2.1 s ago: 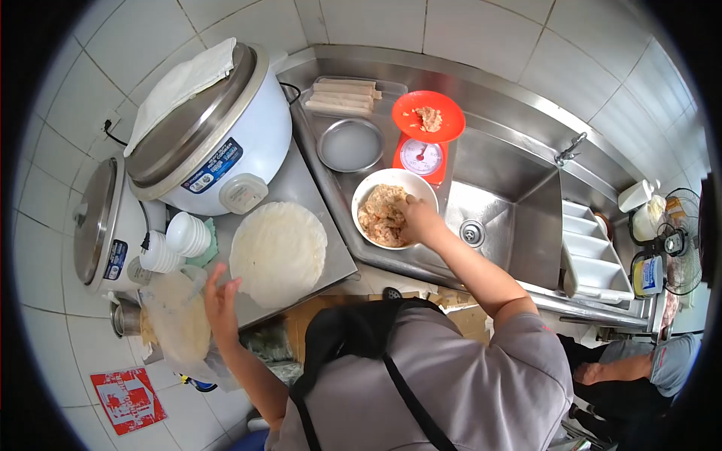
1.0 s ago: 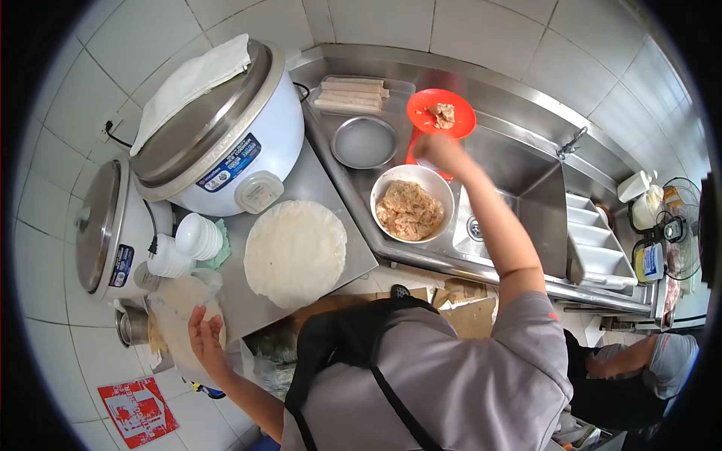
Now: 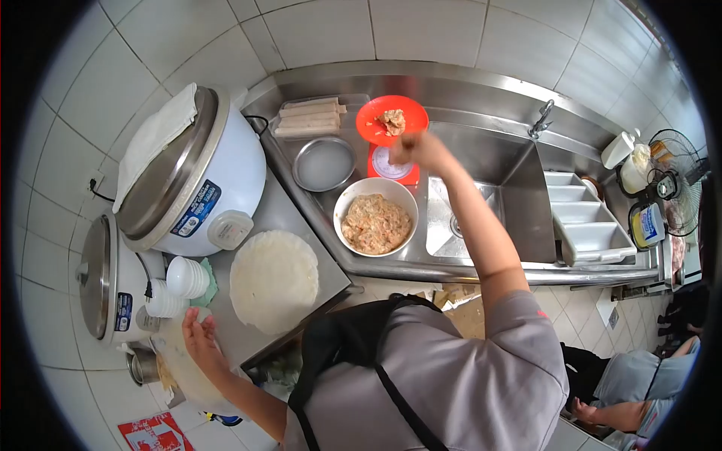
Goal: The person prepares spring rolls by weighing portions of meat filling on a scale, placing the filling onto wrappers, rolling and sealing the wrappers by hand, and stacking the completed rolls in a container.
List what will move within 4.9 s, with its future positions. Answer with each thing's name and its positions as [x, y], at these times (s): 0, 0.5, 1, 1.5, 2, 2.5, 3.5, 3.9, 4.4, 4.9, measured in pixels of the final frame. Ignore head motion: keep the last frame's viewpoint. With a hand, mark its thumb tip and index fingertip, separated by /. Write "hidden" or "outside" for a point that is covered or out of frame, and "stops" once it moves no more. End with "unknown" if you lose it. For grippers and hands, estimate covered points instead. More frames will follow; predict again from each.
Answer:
left hand: [194, 324]/[191, 310] [194, 341]/[189, 328] [200, 330]/[194, 317] [204, 326]/[197, 313] [195, 347]/[188, 334] [195, 343]/[187, 331] [198, 353]/[190, 341] [200, 371]/[191, 360] [200, 353]/[192, 341] [196, 342]/[189, 330]
right hand: [398, 155]/[395, 154] [395, 107]/[394, 103] [373, 204]/[371, 204] [376, 203]/[372, 202] [396, 105]/[392, 101] [364, 212]/[356, 209] [386, 105]/[380, 103] [400, 100]/[393, 97] [381, 219]/[380, 218] [392, 220]/[387, 219]

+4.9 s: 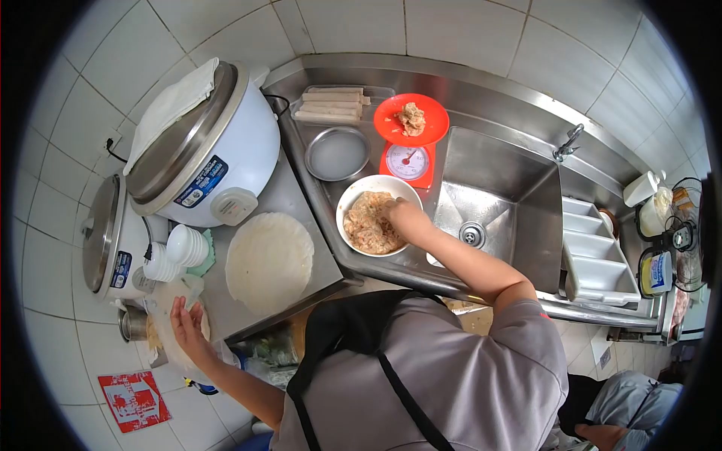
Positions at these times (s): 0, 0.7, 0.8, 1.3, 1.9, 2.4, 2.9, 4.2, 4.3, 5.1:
portion of meat filling: [412, 118] [412, 118] [412, 118] [412, 118] [414, 126] [398, 127] [398, 130] [259, 261] [258, 262] [251, 268]
right hand: [395, 221]/[391, 220] [397, 214]/[393, 209] [397, 214]/[393, 210] [410, 100]/[409, 98] [390, 112]/[404, 127] [385, 128]/[387, 117] [389, 128]/[391, 123] [267, 269]/[260, 259] [268, 270]/[261, 257] [256, 275]/[255, 264]

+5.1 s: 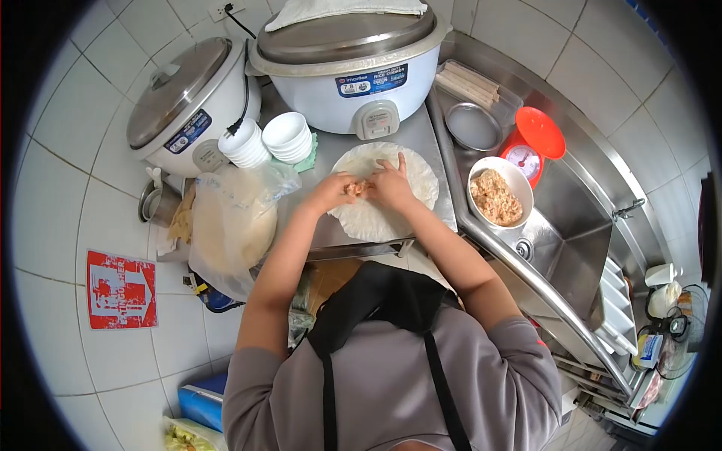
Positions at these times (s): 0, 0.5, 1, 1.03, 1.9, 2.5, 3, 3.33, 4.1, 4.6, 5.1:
portion of meat filling: [360, 188] [353, 191] [365, 189] [366, 189] [395, 188] [391, 190] [397, 188] [379, 190] [370, 190] [380, 190] [382, 190]
left hand: [355, 198]/[355, 188] [345, 199]/[345, 188] [360, 191]/[358, 184] [362, 192]/[360, 185] [394, 192]/[398, 182] [412, 197]/[414, 179] [387, 198]/[388, 183] [373, 201]/[375, 185] [347, 199]/[348, 186] [360, 203]/[362, 180] [345, 202]/[349, 183]
right hand: [366, 197]/[369, 186] [354, 198]/[359, 191] [368, 199]/[373, 190] [369, 198]/[374, 189] [402, 197]/[407, 181] [417, 196]/[417, 182] [417, 198]/[417, 183] [379, 196]/[380, 188] [367, 192]/[369, 180] [413, 199]/[413, 184] [416, 199]/[417, 179]

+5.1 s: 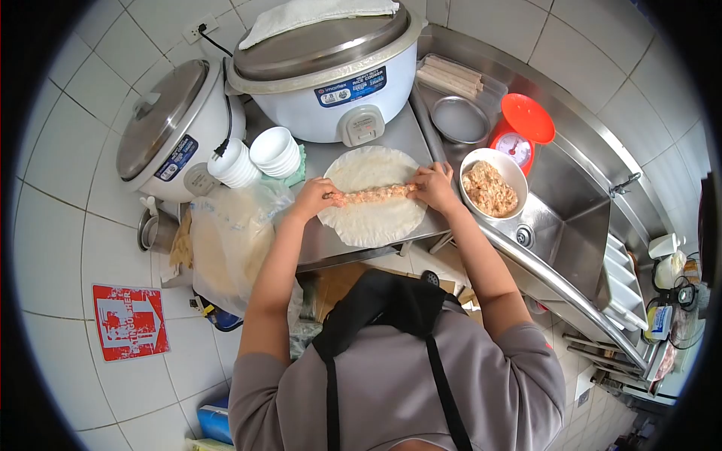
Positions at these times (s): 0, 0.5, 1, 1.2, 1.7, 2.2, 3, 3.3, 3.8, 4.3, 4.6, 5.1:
round spring roll wrapper: [373, 197] [373, 197] [373, 186] [377, 194] [376, 180] [373, 186] [379, 188] [380, 187] [383, 188] [377, 189] [377, 195] [373, 198]
left hand: [339, 211]/[341, 192] [372, 247]/[372, 236] [362, 227]/[355, 222] [367, 231]/[359, 227] [356, 171]/[350, 162] [358, 153]/[356, 169] [362, 166]/[364, 170] [364, 172]/[363, 169] [363, 175]/[364, 171] [384, 213]/[378, 200] [366, 226]/[360, 213] [333, 218]/[330, 212]
right hand: [409, 200]/[408, 180] [415, 219]/[410, 206] [413, 212]/[411, 209] [419, 213]/[412, 211] [369, 192]/[366, 187] [339, 210]/[344, 204] [375, 211]/[376, 203] [385, 208]/[384, 198] [423, 200]/[421, 189] [390, 209]/[388, 202] [398, 216]/[394, 203] [409, 196]/[407, 193]

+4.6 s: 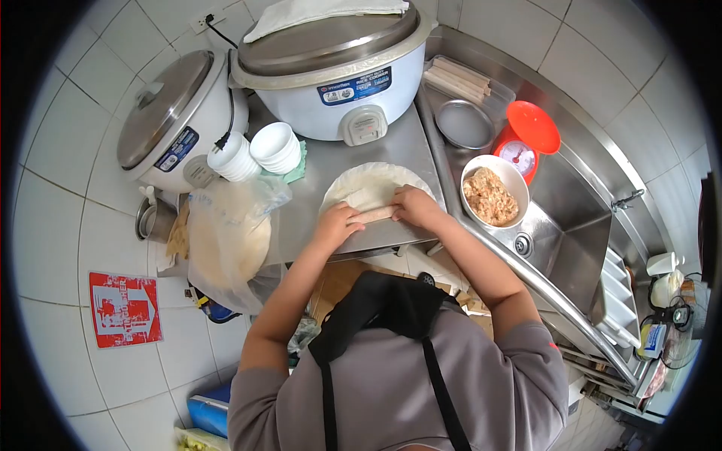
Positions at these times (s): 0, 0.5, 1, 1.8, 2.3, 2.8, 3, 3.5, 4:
left hand: [363, 228]/[357, 214] [330, 218]/[328, 212] [374, 225]/[376, 211] [356, 228]/[355, 221] [362, 227]/[361, 216] [369, 231]/[369, 219] [365, 230]/[367, 218] [375, 220]/[375, 206] [344, 222]/[340, 207]
right hand: [396, 219]/[392, 206] [408, 199]/[407, 196] [392, 222]/[392, 214] [397, 219]/[396, 212] [385, 220]/[382, 213] [392, 215]/[386, 205] [429, 207]/[425, 196] [396, 203]/[392, 198] [386, 204]/[378, 194]

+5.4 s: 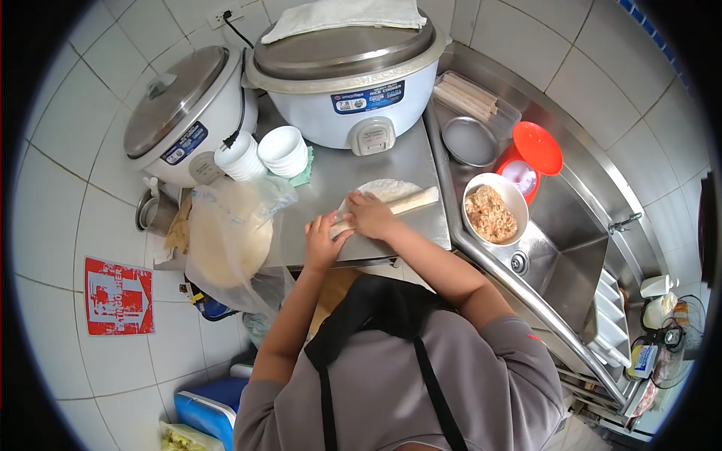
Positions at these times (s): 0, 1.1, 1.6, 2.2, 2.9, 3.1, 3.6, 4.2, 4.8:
round spring roll wrapper: [384, 205] [383, 207] [383, 208] [381, 208] [381, 204] [380, 200] [375, 190] [382, 182] [411, 178]
left hand: [352, 232]/[336, 213] [345, 232]/[317, 209] [351, 231]/[320, 210] [351, 233]/[322, 211] [383, 224]/[386, 213] [381, 215]/[380, 202] [372, 196]/[371, 184] [399, 183]/[391, 166] [428, 146]/[422, 152]
right hand: [351, 213]/[359, 197] [331, 232]/[333, 227] [451, 144]/[470, 135] [369, 201]/[393, 188] [405, 200]/[406, 194] [392, 199]/[394, 193] [382, 185]/[384, 181] [402, 186]/[396, 170] [413, 174]/[412, 153]

